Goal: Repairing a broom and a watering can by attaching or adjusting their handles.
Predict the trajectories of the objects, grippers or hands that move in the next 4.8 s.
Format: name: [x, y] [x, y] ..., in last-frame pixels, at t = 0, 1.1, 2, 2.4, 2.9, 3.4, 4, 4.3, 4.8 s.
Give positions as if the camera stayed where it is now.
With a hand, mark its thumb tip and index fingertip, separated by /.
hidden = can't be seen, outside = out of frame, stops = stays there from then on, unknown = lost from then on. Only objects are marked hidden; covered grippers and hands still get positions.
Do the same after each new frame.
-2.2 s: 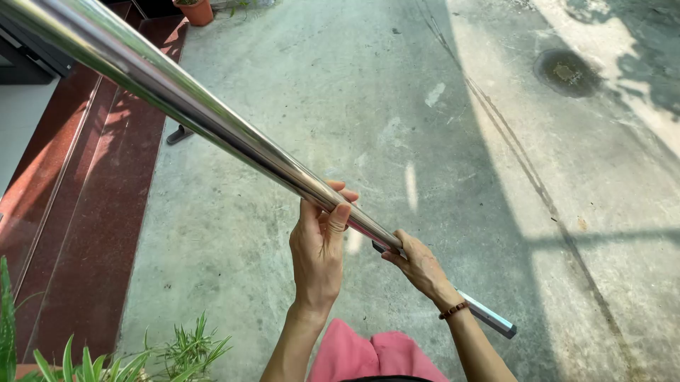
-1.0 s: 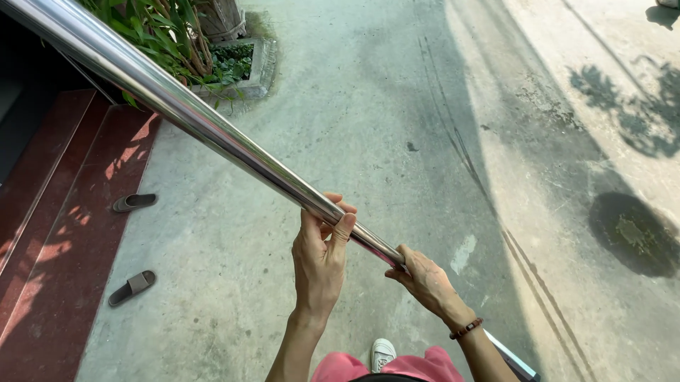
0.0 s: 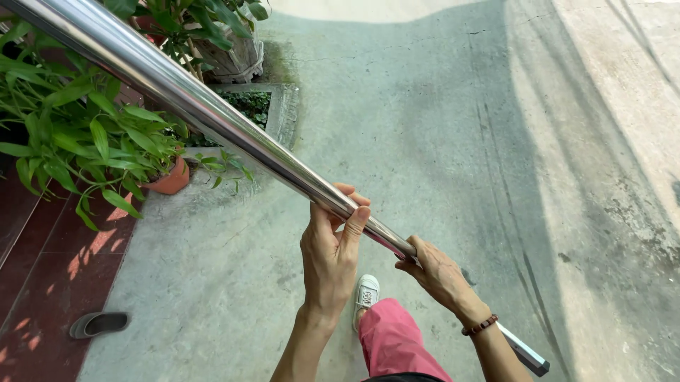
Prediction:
floor squeegee with long steel handle: [310, 185] outside outside outside outside outside outside outside outside
left hand: [362, 206]/[352, 191] outside outside outside outside outside outside outside outside
right hand: [396, 264]/[410, 254] outside outside outside outside outside outside outside outside

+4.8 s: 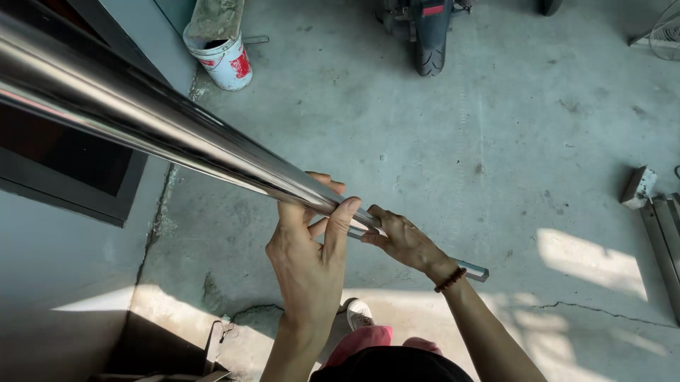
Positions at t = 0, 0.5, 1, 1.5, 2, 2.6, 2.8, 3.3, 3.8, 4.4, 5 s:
floor squeegee with long steel handle: [287, 184] [262, 86] [245, 37] outside outside outside outside outside outside outside outside
left hand: [354, 202]/[327, 183] outside outside outside outside outside outside outside outside outside outside
right hand: [363, 241]/[371, 216] [362, 80]/[345, 84] [307, 10]/[311, 10] outside outside outside outside outside outside outside outside

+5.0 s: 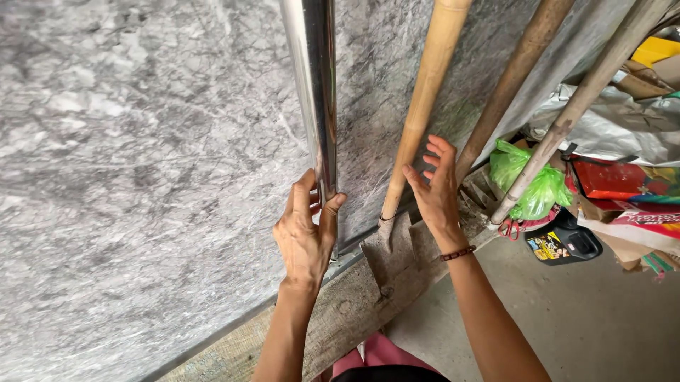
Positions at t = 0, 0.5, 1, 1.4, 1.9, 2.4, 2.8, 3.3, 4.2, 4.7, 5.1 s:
floor squeegee with long steel handle: [324, 159] [337, 154] [326, 152] [327, 150] [335, 145] [369, 144] [369, 144] [369, 144] hidden hidden hidden
left hand: [341, 195]/[316, 170] [360, 172]/[336, 149] [347, 162]/[323, 139] [348, 172]/[324, 149] [347, 182]/[323, 157] [304, 240]/[280, 218] outside outside unknown
right hand: [402, 166]/[431, 140] [402, 158]/[423, 133] [399, 157]/[416, 131] [404, 155]/[430, 125] [388, 180]/[411, 144] [330, 231]/[334, 199] outside/[169, 380] outside unknown

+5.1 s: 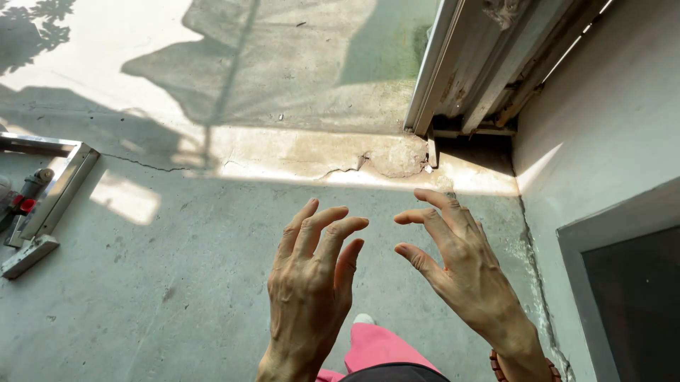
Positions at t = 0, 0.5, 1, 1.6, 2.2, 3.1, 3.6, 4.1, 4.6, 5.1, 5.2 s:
left hand: [357, 247]/[358, 223] [331, 33]/[329, 21] outside outside outside outside outside outside outside outside outside
right hand: [396, 251]/[402, 221] [358, 44]/[363, 29] outside outside outside outside outside outside outside outside outside

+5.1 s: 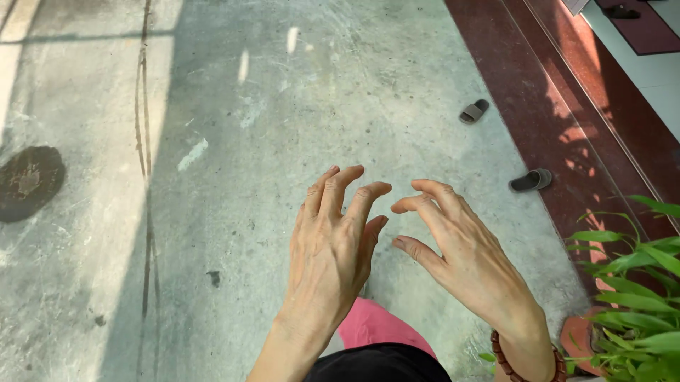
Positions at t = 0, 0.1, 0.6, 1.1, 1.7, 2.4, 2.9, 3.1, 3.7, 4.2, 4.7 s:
left hand: [381, 221]/[384, 188] [380, 153]/[382, 120] outside outside outside outside outside outside outside outside outside
right hand: [398, 244]/[403, 209] [393, 177]/[397, 148] [340, 2]/outside outside outside outside outside outside outside outside outside

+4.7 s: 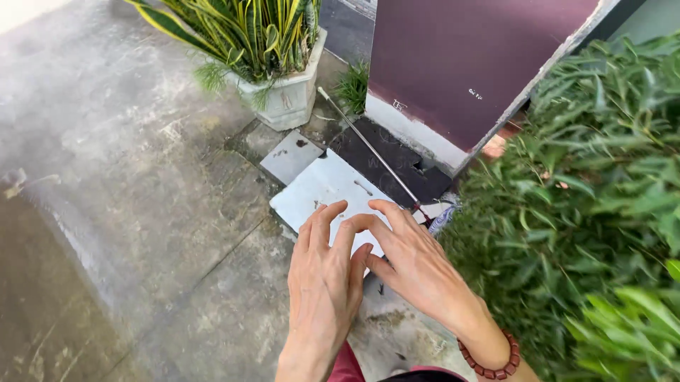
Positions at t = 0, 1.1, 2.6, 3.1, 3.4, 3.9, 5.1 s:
dark-bristled broom with steel handle: [380, 161] [380, 161] [403, 126] [423, 105] [424, 82] [489, 167] outside
left hand: [364, 247]/[364, 219] [391, 162]/[393, 150] [389, 172]/[392, 160] [412, 132]/[407, 110] [425, 120]/[427, 105] [473, 203]/[472, 190] outside
right hand: [372, 260]/[369, 222] [386, 166]/[390, 158] [413, 178]/[418, 177] [416, 175]/[422, 176] [409, 175]/[414, 176] [420, 233]/[428, 237] outside

